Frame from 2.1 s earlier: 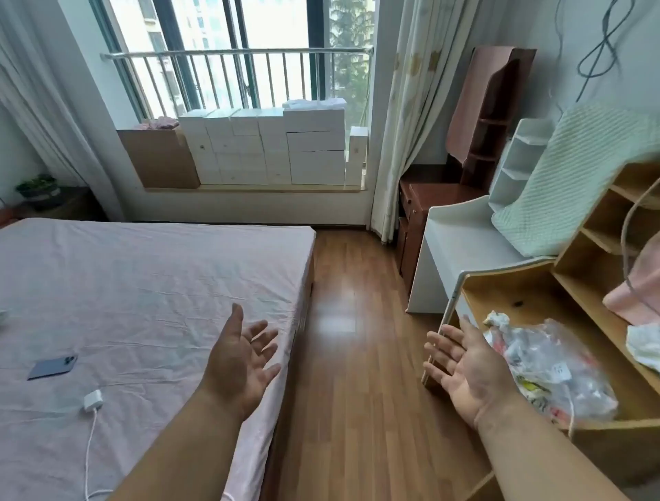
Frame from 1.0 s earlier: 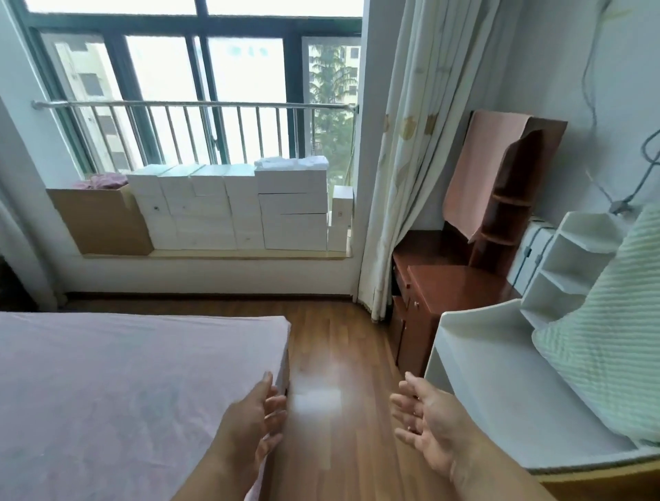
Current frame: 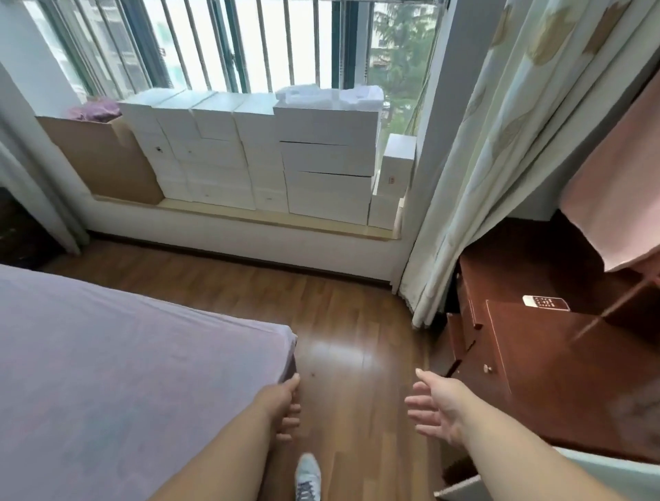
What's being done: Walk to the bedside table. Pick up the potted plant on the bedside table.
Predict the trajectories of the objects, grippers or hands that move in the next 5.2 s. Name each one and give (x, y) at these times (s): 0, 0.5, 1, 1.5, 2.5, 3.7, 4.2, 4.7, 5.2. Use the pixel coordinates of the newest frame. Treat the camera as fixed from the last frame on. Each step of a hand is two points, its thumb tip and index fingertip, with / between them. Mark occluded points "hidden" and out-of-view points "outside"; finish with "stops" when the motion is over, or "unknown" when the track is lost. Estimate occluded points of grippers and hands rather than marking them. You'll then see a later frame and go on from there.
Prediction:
left hand: (300, 376)/(302, 399) (301, 235)/(307, 255) (294, 197)/(300, 221) (212, 164)/(221, 190) (65, 138)/(82, 162) outside outside outside outside
right hand: (416, 375)/(409, 393) (397, 247)/(391, 262) (380, 181)/(372, 202) (284, 146)/(281, 163) (121, 119)/(124, 137) outside outside outside outside

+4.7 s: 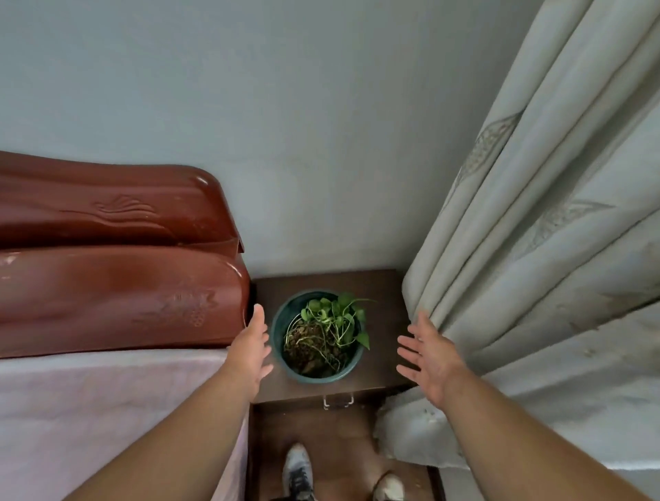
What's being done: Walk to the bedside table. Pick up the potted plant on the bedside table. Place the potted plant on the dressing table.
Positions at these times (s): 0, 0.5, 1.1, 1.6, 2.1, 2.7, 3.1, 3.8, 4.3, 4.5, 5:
leafy plant in a dark green pot: (319, 336) (319, 336) (322, 337) (333, 291) (324, 217) (238, 218) (45, 358) hidden hidden hidden hidden
left hand: (259, 303)/(264, 323) (253, 334)/(264, 339) (282, 336)/(297, 337) (282, 284)/(295, 288) (260, 211)/(289, 215) (143, 227)/(185, 227) outside unknown
right hand: (418, 313)/(407, 329) (387, 325)/(375, 332) (359, 324)/(336, 332) (380, 287)/(358, 287) (382, 203)/(347, 208) (309, 179)/(263, 194) (133, 238)/(75, 292) unknown

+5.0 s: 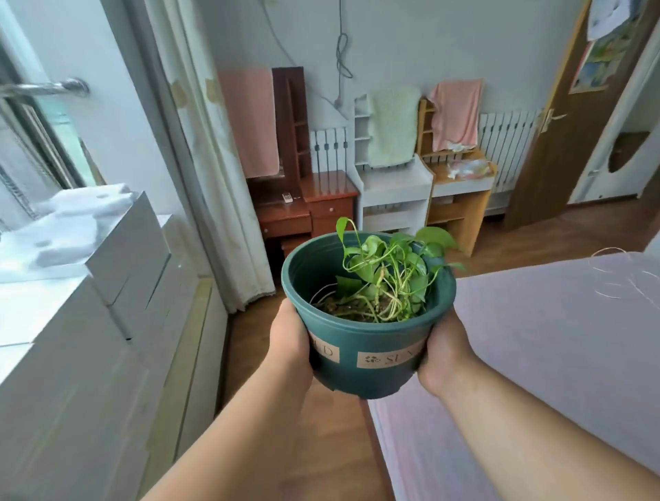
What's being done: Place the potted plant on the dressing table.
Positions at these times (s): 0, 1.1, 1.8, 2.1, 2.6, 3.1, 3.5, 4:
leafy plant in a dark green pot: (368, 308) (272, 185) (282, 152) (300, 146) (326, 148) (330, 166) (330, 169) (330, 176)
left hand: (300, 291)/(325, 298) (242, 179)/(252, 181) (257, 146)/(265, 151) (279, 139)/(288, 143) (308, 145)/(315, 148) (312, 163)/(318, 167) (313, 168)/(318, 169) (312, 176)/(316, 181)
right hand: (436, 281)/(396, 284) (306, 173)/(291, 176) (305, 144)/(298, 149) (322, 140)/(316, 144) (346, 144)/(335, 143) (348, 161)/(338, 161) (347, 166)/(339, 166) (348, 172)/(343, 177)

